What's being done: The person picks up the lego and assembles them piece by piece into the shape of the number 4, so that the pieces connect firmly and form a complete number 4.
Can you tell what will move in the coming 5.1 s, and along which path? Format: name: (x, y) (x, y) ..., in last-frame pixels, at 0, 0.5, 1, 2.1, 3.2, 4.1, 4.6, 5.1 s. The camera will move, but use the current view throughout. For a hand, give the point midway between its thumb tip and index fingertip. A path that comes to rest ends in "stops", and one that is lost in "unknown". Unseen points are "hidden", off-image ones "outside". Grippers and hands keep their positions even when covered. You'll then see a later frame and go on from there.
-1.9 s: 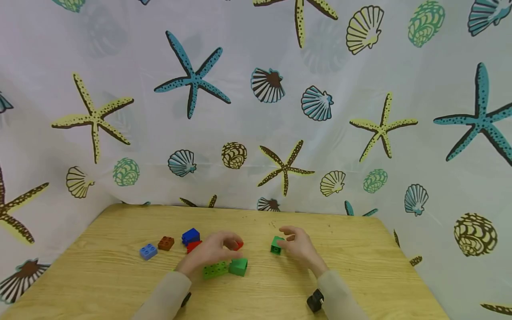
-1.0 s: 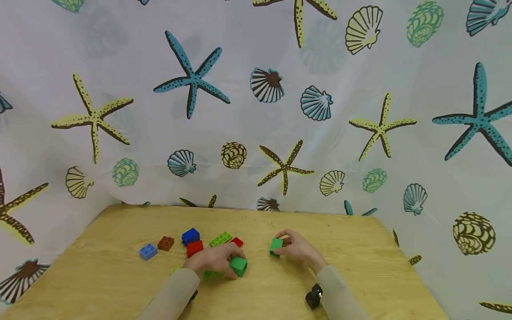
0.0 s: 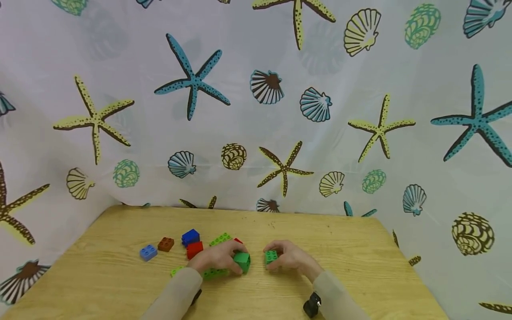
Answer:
dark green square brick: (271, 258) (266, 259) (263, 260) stops
dark green square brick: (242, 260) (248, 249) (252, 246) (263, 249) stops
left hand: (235, 254) (239, 243) (244, 239) (254, 241) (254, 244) (251, 243) (243, 239) (227, 241)
right hand: (252, 248) (248, 249) (249, 246) (250, 247) (249, 247) (249, 236) stops

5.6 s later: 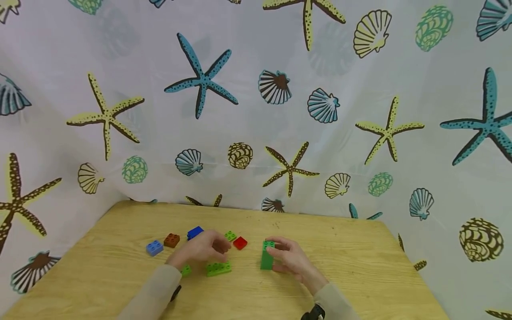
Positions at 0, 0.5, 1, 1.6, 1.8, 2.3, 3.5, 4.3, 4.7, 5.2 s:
long lime green lego plate: (218, 268) (218, 268) (220, 267) (223, 265) (224, 264) (234, 250) (250, 236) (262, 242) stops
left hand: (219, 244) (214, 252) (215, 256) (217, 256) (218, 255) (227, 243) (245, 229) (254, 234) stops

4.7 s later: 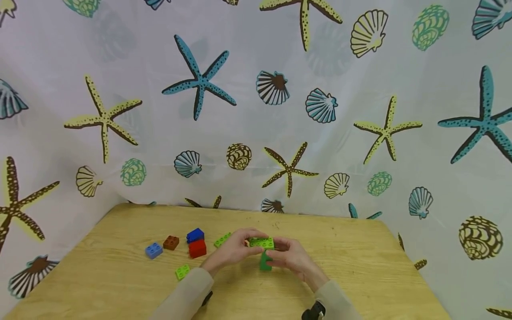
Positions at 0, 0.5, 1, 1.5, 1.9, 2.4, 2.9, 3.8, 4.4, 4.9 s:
left hand: (254, 235) (254, 234) (254, 235) (255, 234) (254, 234) (253, 234) (242, 223) (229, 225) (221, 229) (219, 234)

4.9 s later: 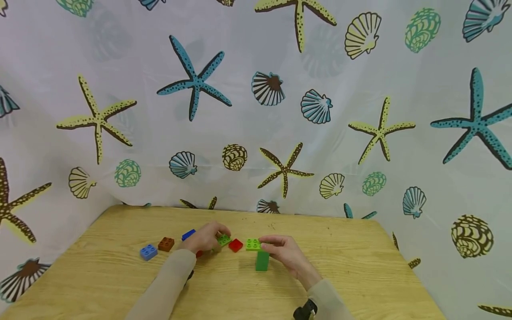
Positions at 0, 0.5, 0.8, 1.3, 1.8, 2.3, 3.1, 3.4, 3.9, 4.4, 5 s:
long lime green lego plate: (222, 241) (224, 237) (229, 234) (241, 236) (243, 236) (246, 240) (247, 240) stops
left hand: (215, 235) (215, 228) (223, 227) (232, 229) (234, 228) (242, 233) (242, 234) (242, 234) (242, 235) stops

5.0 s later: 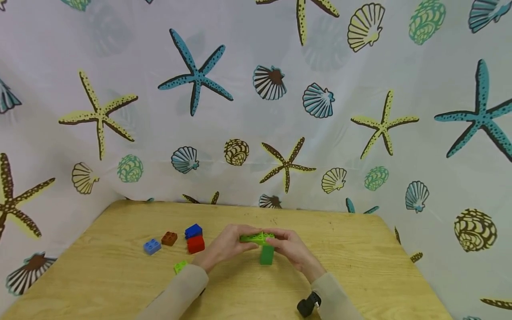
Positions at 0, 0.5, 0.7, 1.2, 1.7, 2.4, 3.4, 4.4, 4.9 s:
left hand: (248, 230) (245, 220) (236, 213) (231, 226) (228, 234) (224, 237) (225, 234) (236, 232) (239, 231)

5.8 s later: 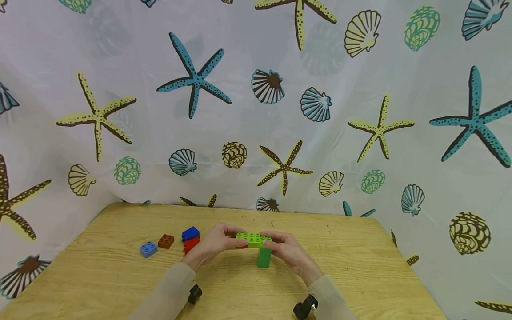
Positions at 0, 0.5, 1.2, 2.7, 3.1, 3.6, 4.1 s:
left hand: (237, 230) (237, 229) (238, 233) (199, 238) (186, 250) (180, 258) (178, 261)

